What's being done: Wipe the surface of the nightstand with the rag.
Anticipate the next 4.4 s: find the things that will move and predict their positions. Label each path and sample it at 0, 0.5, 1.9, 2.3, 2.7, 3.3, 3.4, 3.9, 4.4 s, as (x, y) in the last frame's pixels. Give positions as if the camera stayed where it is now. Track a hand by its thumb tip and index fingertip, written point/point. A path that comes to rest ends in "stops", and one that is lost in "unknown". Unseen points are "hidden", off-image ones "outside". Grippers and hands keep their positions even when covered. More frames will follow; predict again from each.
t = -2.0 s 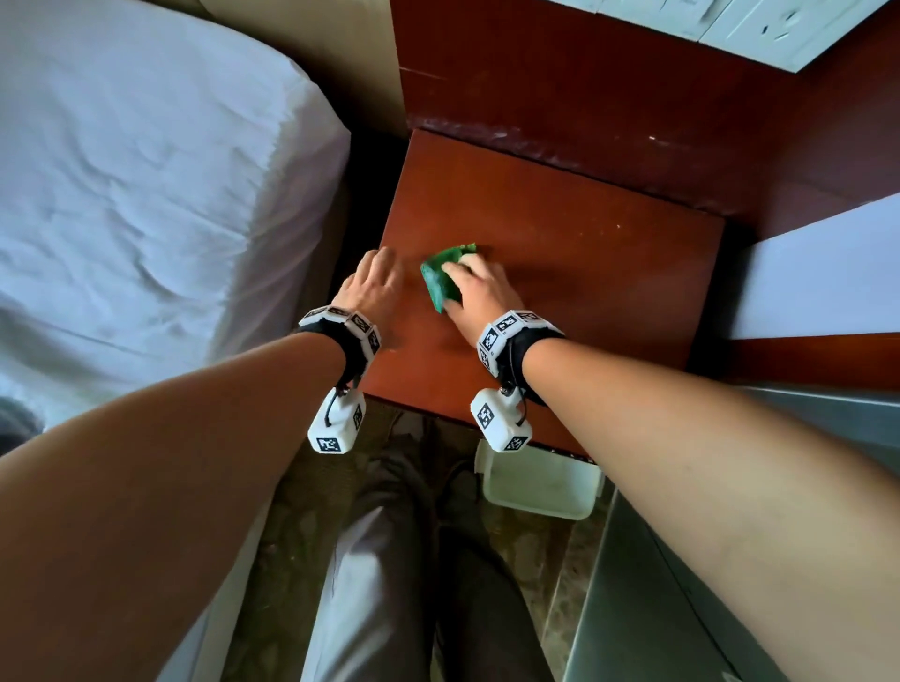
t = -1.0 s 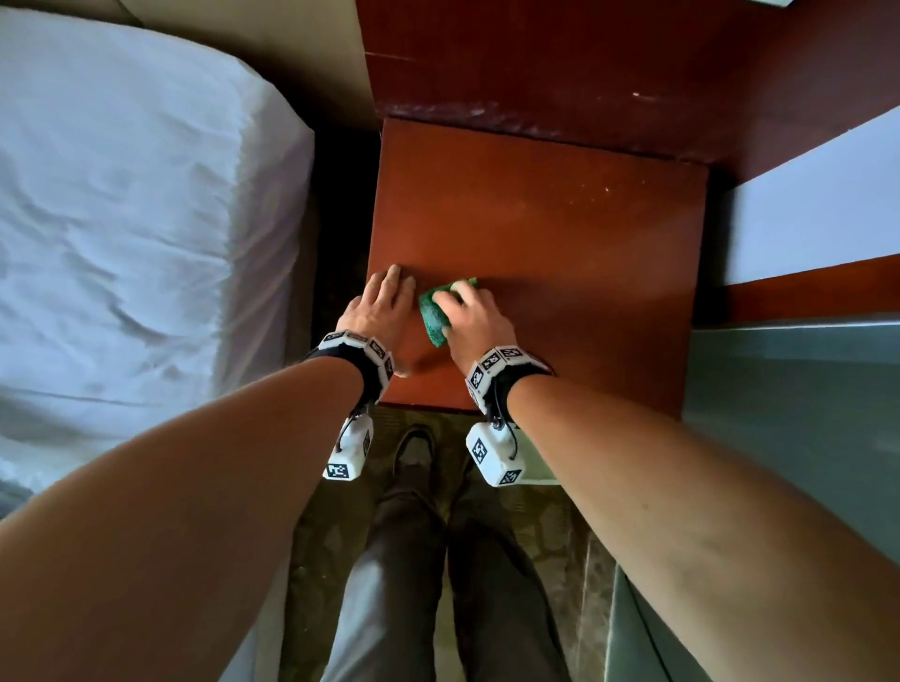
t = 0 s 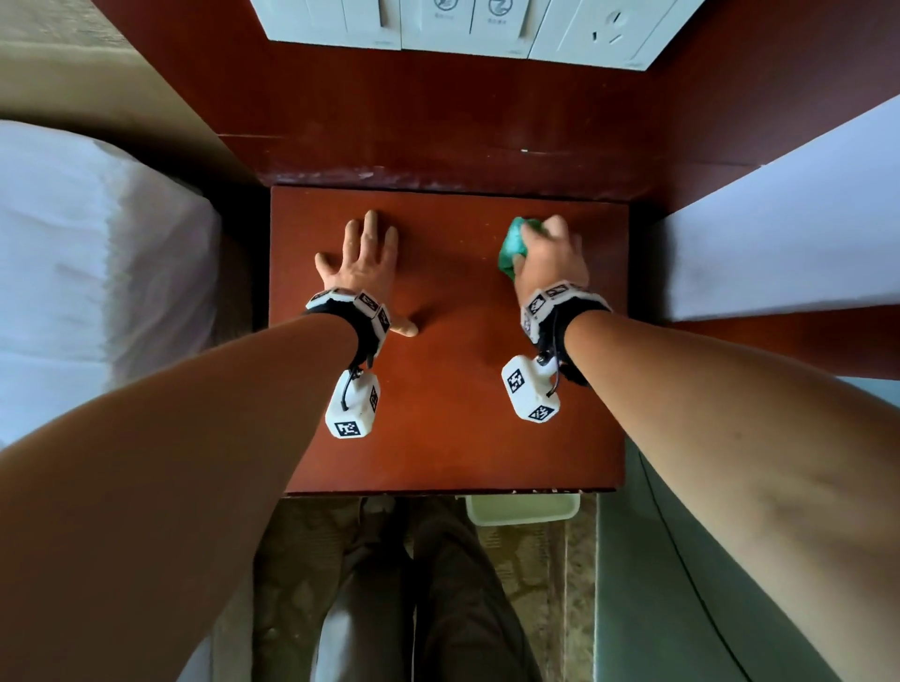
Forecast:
green rag: (516, 245) (535, 241) (526, 234) (572, 245) (458, 230) (527, 225) (503, 232) (521, 259) (507, 261)
right hand: (523, 261)/(526, 232) (547, 266)/(550, 233) (544, 248)/(540, 240) (577, 264)/(578, 244) (477, 253)/(467, 214) (536, 246)/(544, 212) (514, 255)/(517, 218) (536, 280)/(521, 245) (520, 268)/(522, 243)

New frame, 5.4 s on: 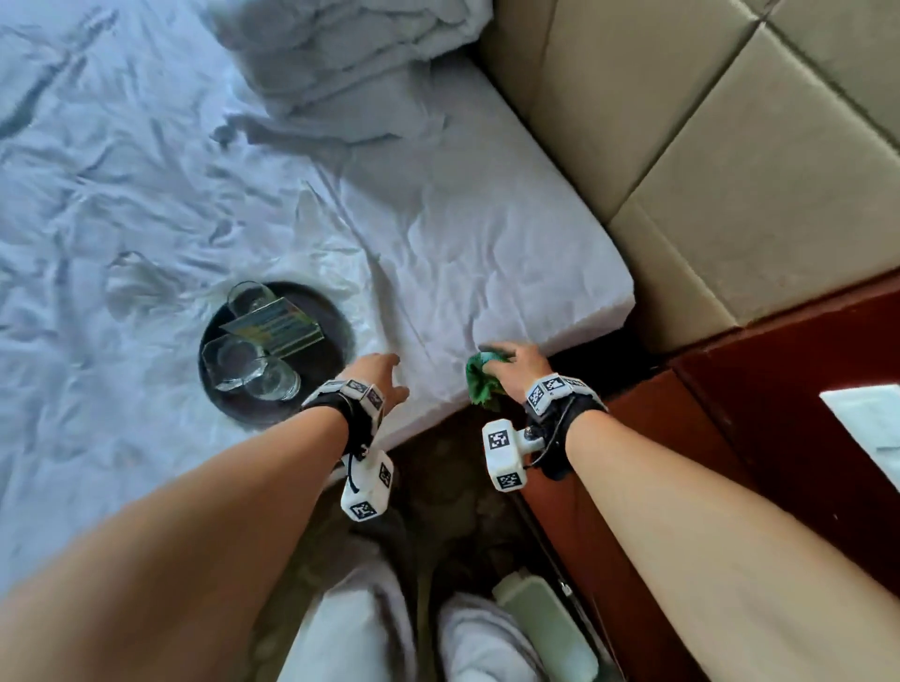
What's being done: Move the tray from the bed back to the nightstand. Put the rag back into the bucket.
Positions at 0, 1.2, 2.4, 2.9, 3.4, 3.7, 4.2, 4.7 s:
green rag: (484, 377) (347, 352) (454, 365) (685, 508) (808, 647) (794, 672) (751, 655) (749, 645)
round metal tray with glasses, ashtray and sign: (274, 352) (267, 344) (345, 324) (584, 416) (736, 518) (746, 548) (721, 548) (723, 550)
left hand: (408, 388)/(396, 357) (226, 402)/(206, 375) (256, 355)/(259, 298) (465, 398)/(488, 331) (635, 462)/(662, 409) (666, 486)/(692, 445) (661, 488)/(678, 455) (669, 494)/(688, 476)
right hand: (481, 370)/(479, 349) (336, 333)/(340, 321) (436, 354)/(450, 332) (675, 488)/(687, 463) (800, 623)/(818, 608) (796, 657)/(808, 638) (749, 628)/(760, 625) (760, 622)/(765, 615)

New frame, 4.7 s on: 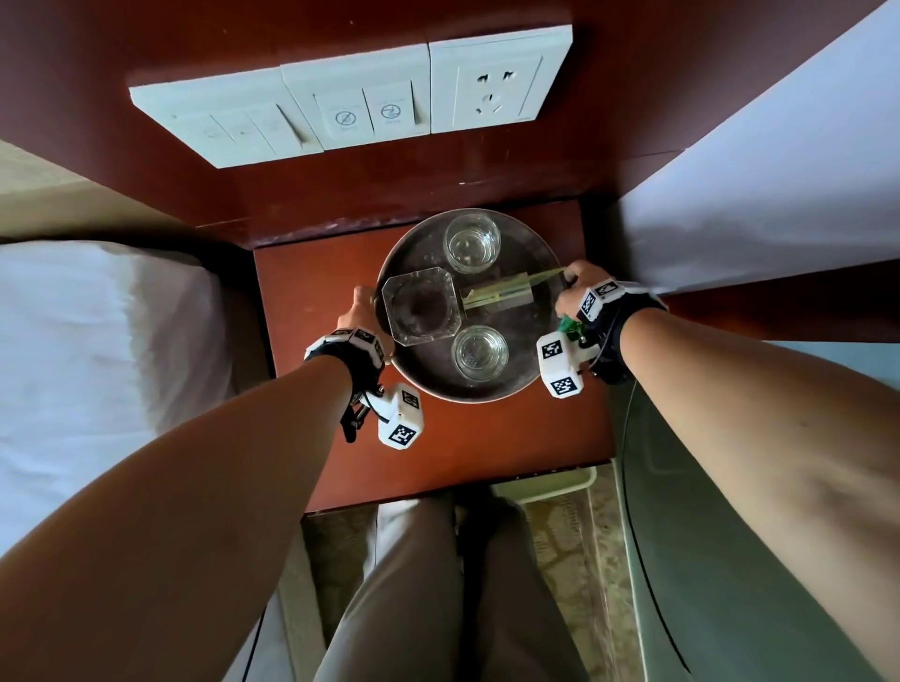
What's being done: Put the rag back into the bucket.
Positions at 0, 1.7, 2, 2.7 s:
green rag: (570, 328) (549, 657) (565, 600) (547, 478)
round metal tray with glasses, ashtray and sign: (472, 305) (477, 332) (477, 332) hidden
left hand: (389, 340)/(381, 303) (543, 655)/(532, 609) (560, 589)/(544, 575) (533, 477)/(529, 466)
right hand: (552, 307)/(555, 287) (571, 633)/(579, 639) (579, 592)/(571, 570) (569, 474)/(567, 460)

